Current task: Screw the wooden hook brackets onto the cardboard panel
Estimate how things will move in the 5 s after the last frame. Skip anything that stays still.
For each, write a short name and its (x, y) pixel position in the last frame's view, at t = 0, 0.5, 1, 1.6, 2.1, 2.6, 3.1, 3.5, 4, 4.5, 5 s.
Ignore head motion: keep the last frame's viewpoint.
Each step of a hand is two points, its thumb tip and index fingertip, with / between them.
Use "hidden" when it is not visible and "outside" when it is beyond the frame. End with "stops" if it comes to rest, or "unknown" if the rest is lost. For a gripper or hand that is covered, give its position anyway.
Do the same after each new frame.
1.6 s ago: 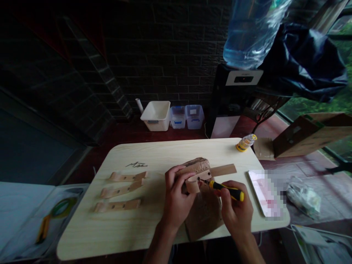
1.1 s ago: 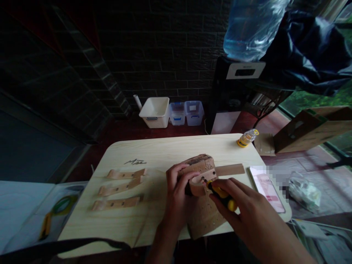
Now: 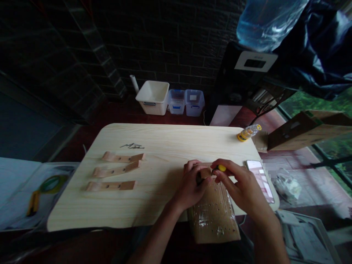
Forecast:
yellow and black screwdriver: (219, 169) (221, 168) (220, 166) (224, 166) (225, 163) (228, 164) (225, 166) (224, 173) (225, 169) (229, 171) (231, 171)
right hand: (216, 173)/(213, 167) (220, 172)/(214, 161) (221, 171)/(215, 166) (223, 174)/(221, 174) (223, 172)/(221, 172) (225, 173)/(222, 171) (224, 175)/(219, 172) (221, 178)/(218, 175) (217, 174)/(216, 172) (220, 177)/(218, 169) (222, 174)/(220, 170)

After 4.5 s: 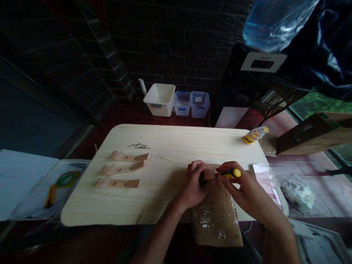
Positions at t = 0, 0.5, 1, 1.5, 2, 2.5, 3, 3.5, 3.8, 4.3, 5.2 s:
yellow and black screwdriver: (232, 174) (234, 174) (237, 171) (233, 170) (233, 167) (227, 172) (227, 171) (227, 170) (229, 167) (236, 167) (233, 171)
right hand: (222, 179)/(220, 171) (224, 176)/(223, 173) (226, 175)/(227, 173) (226, 174)/(227, 168) (226, 173)/(223, 169) (221, 176)/(223, 177) (223, 178)/(221, 169) (222, 174)/(225, 175) (223, 174)/(222, 173) (228, 175)/(223, 169) (226, 175)/(222, 173)

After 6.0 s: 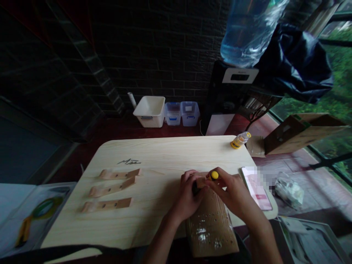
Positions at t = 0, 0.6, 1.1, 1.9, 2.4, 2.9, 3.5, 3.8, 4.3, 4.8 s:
yellow and black screwdriver: (213, 175) (223, 171) (241, 168) (225, 178) (222, 180) (215, 178) (213, 179) (217, 177) (212, 179) (210, 174)
right hand: (208, 182)/(209, 183) (216, 178)/(213, 172) (235, 171)/(233, 167) (220, 184)/(216, 181) (218, 186)/(213, 183) (211, 185)/(210, 185) (208, 186)/(207, 181) (211, 185)/(209, 181) (206, 185)/(212, 187) (209, 184)/(209, 184)

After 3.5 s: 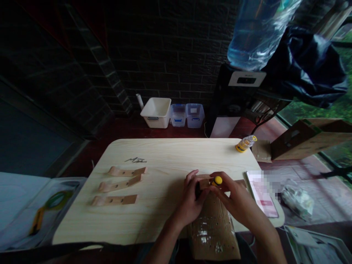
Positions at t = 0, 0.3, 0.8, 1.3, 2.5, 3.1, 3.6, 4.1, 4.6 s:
yellow and black screwdriver: (217, 180) (221, 179) (216, 180) (214, 175) (222, 178) (242, 178) (243, 179) (227, 178) (224, 178)
taped cardboard panel: (212, 219) (212, 220) (211, 220) (212, 219) (212, 220) (214, 213) (214, 212) (211, 216) (211, 216)
right hand: (212, 187)/(211, 182) (215, 186)/(213, 182) (210, 186)/(216, 188) (213, 185)/(213, 185) (216, 186)/(217, 184) (237, 185)/(235, 175) (236, 186)/(234, 176) (222, 184)/(219, 178) (218, 186)/(216, 181)

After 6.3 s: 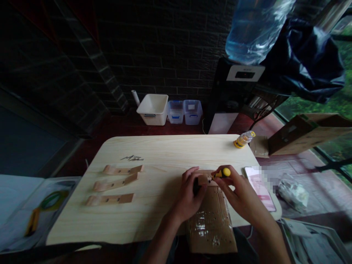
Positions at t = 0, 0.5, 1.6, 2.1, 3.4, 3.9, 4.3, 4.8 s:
yellow and black screwdriver: (223, 173) (218, 178) (225, 176) (232, 177) (254, 173) (241, 174) (237, 175) (242, 173)
left hand: (205, 185)/(204, 176) (204, 185)/(204, 177) (204, 185)/(203, 177) (212, 187)/(209, 170) (213, 171)/(208, 168) (212, 175)/(210, 170) (210, 176)/(206, 175) (215, 182)/(210, 172)
right hand: (216, 181)/(215, 176) (214, 184)/(211, 183) (219, 183)/(217, 177) (224, 184)/(222, 178) (246, 177)/(243, 168) (235, 179)/(236, 169) (233, 181)/(235, 171) (238, 176)/(239, 170)

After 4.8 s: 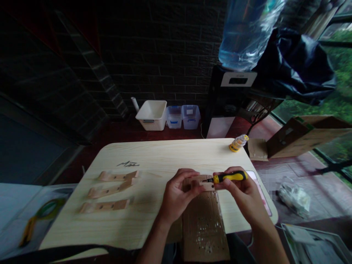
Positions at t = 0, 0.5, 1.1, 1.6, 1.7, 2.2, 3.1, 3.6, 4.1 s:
yellow and black screwdriver: (228, 177) (220, 183) (212, 181) (206, 180) stops
left hand: (203, 186)/(199, 176) (202, 191)/(201, 178) (202, 190)/(201, 182) (197, 185)/(200, 185) stops
right hand: (224, 180)/(226, 174) (215, 190)/(214, 183) (209, 190)/(205, 175) (207, 188)/(201, 171) (205, 189)/(199, 174) (206, 188)/(200, 175) (206, 188)/(200, 175) (207, 186)/(201, 174) (207, 189)/(200, 177)

